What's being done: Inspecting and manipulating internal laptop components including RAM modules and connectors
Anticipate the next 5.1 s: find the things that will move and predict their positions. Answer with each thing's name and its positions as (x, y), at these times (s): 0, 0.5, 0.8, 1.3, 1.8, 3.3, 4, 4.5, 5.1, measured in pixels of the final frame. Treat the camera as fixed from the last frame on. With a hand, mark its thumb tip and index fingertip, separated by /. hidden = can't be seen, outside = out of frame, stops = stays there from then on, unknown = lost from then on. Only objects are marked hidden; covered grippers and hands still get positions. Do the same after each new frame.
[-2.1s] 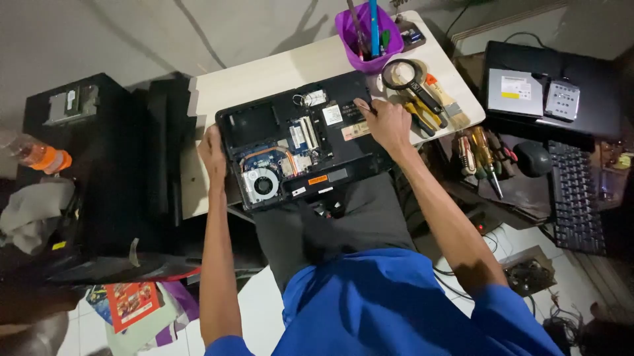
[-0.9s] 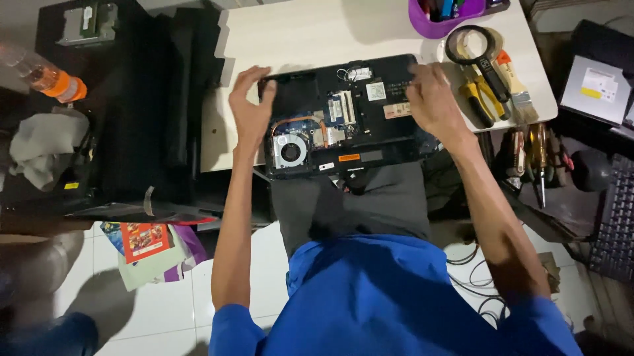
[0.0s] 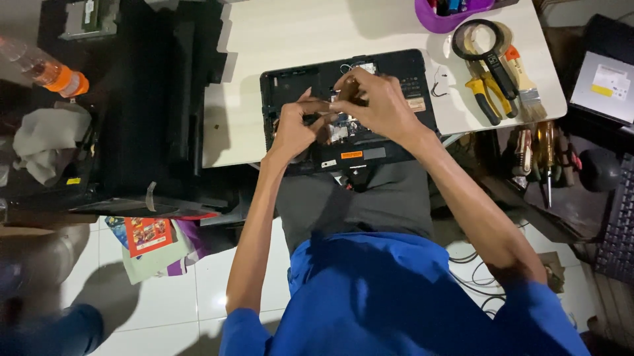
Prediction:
left hand: (333, 116)/(339, 106) (337, 118)/(340, 110) (337, 117)/(339, 113) (336, 120)/(336, 116) (333, 120)/(329, 125) (342, 118)/(336, 126) (332, 112)/(338, 118) (319, 112)/(322, 106) (313, 119)/(333, 120)
right hand: (332, 106)/(335, 89) (331, 109)/(337, 94) (332, 111)/(339, 95) (331, 113)/(336, 96) (320, 92)/(318, 94) (344, 112)/(341, 110) (342, 114)/(345, 109) (345, 115)/(344, 110) (339, 113)/(349, 107)

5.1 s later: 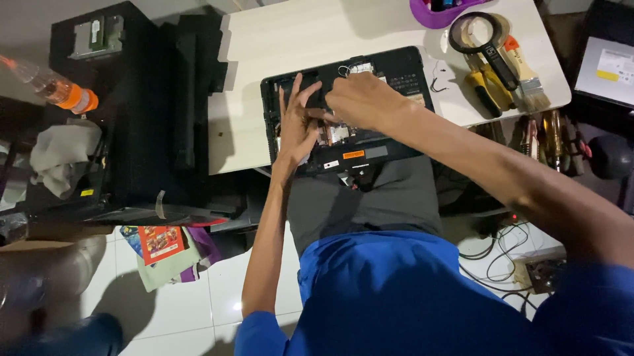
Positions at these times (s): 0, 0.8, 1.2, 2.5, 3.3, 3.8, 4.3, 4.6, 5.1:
small precision screwdriver: hidden hidden hidden hidden hidden hidden (372, 95) (358, 98) (420, 60)
left hand: (314, 122)/(334, 121) (301, 111)/(324, 104) (300, 111)/(317, 98) (322, 107)/(328, 99) (320, 107)/(328, 100) (327, 111)/(332, 106) (334, 118)/(337, 115) (332, 106)/(334, 110) (336, 107)/(340, 114)
right hand: (340, 114)/(350, 107) (343, 114)/(346, 105) (340, 109)/(358, 107) (350, 115)/(348, 105) (349, 109)/(345, 105) (348, 106)/(347, 95) (362, 106)/(364, 97) (357, 109)/(357, 101) (409, 72)/(418, 69)

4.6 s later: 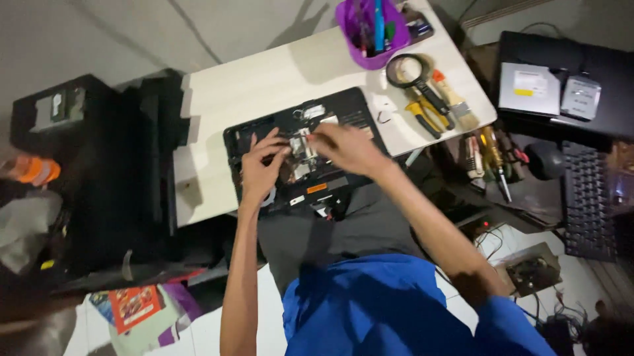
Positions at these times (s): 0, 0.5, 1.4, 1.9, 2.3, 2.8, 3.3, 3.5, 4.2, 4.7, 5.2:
black laptop with open underside: (307, 150) (307, 150) (307, 150) (307, 150) (307, 150) (307, 150) (307, 150) (307, 150) (290, 153) stops
black magnifying glass: (416, 81) (416, 81) (394, 97) (391, 97) (384, 95) stops
small precision screwdriver: (311, 137) (361, 99) hidden hidden (321, 145) (337, 150) (374, 102) (412, 99) (394, 97) (383, 89) (376, 115)
left hand: (289, 147)/(291, 151) (291, 148)/(296, 153) (302, 153)/(302, 157) (301, 154)/(302, 157) (316, 149)/(318, 154) (321, 140)/(323, 146) (355, 202)/(340, 153) (374, 200)/(377, 146) (372, 181)/(380, 157) (377, 187)/(375, 154) (355, 185)/(349, 156)
right hand: (312, 148)/(310, 140) (353, 110)/(361, 106) (402, 117)/(416, 124) (396, 116)/(409, 118) (322, 150)/(317, 149) (321, 150)/(318, 144) (373, 108)/(372, 99) (404, 105)/(409, 98) (393, 104)/(394, 97) (383, 96)/(385, 88) (372, 116)/(377, 117)

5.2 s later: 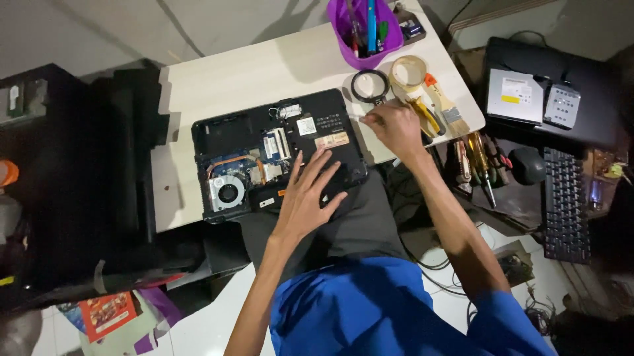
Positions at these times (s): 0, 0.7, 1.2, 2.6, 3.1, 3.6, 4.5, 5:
small precision screwdriver: (368, 118) (404, 117) hidden hidden hidden hidden hidden hidden
left hand: (348, 192)/(343, 162) (264, 210)/(207, 172) (258, 211)/(199, 183) (277, 178)/(276, 174) (270, 176)/(274, 178) (272, 178)/(275, 177) (278, 174)/(272, 177) (274, 173)/(273, 174)
right hand: (364, 119)/(369, 120) (395, 123)/(402, 107) (338, 133)/(325, 124) (269, 166)/(272, 152) (259, 171)/(251, 154) (256, 169)/(260, 159) (238, 161)/(250, 163) (269, 172)/(262, 159)

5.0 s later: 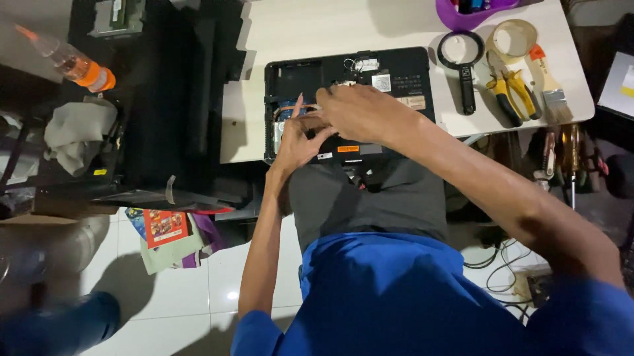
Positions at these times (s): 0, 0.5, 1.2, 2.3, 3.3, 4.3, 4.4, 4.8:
left hand: (339, 127)/(338, 129) (340, 130)/(331, 134) (346, 129)/(338, 132) (341, 125)/(334, 132) (300, 118)/(314, 108) (302, 113)/(314, 104) (302, 111)/(314, 103) (309, 113)/(315, 105)
right hand: (336, 124)/(331, 110) (336, 127)/(339, 118) (336, 121)/(346, 121) (337, 124)/(338, 117) (342, 123)/(334, 113) (343, 121)/(341, 115) (342, 122)/(338, 116) (342, 121)/(345, 112)

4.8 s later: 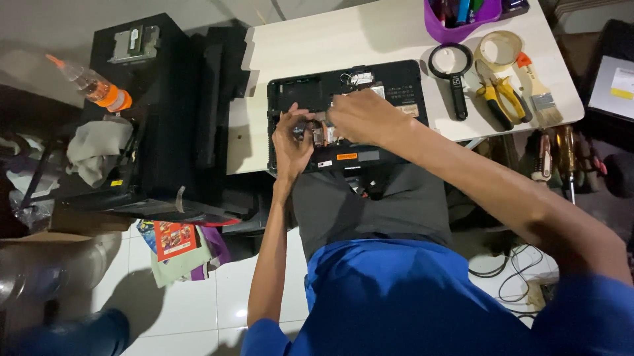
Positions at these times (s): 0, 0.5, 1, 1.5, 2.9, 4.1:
left hand: (309, 123)/(314, 116) (307, 125)/(313, 118) (311, 123)/(313, 119) (314, 126)/(316, 121) (326, 124)/(327, 129) (325, 122)/(332, 124)
right hand: (340, 129)/(342, 121) (348, 130)/(339, 126) (346, 131)/(341, 125) (356, 129)/(340, 125) (361, 122)/(356, 116) (346, 121)/(345, 118)

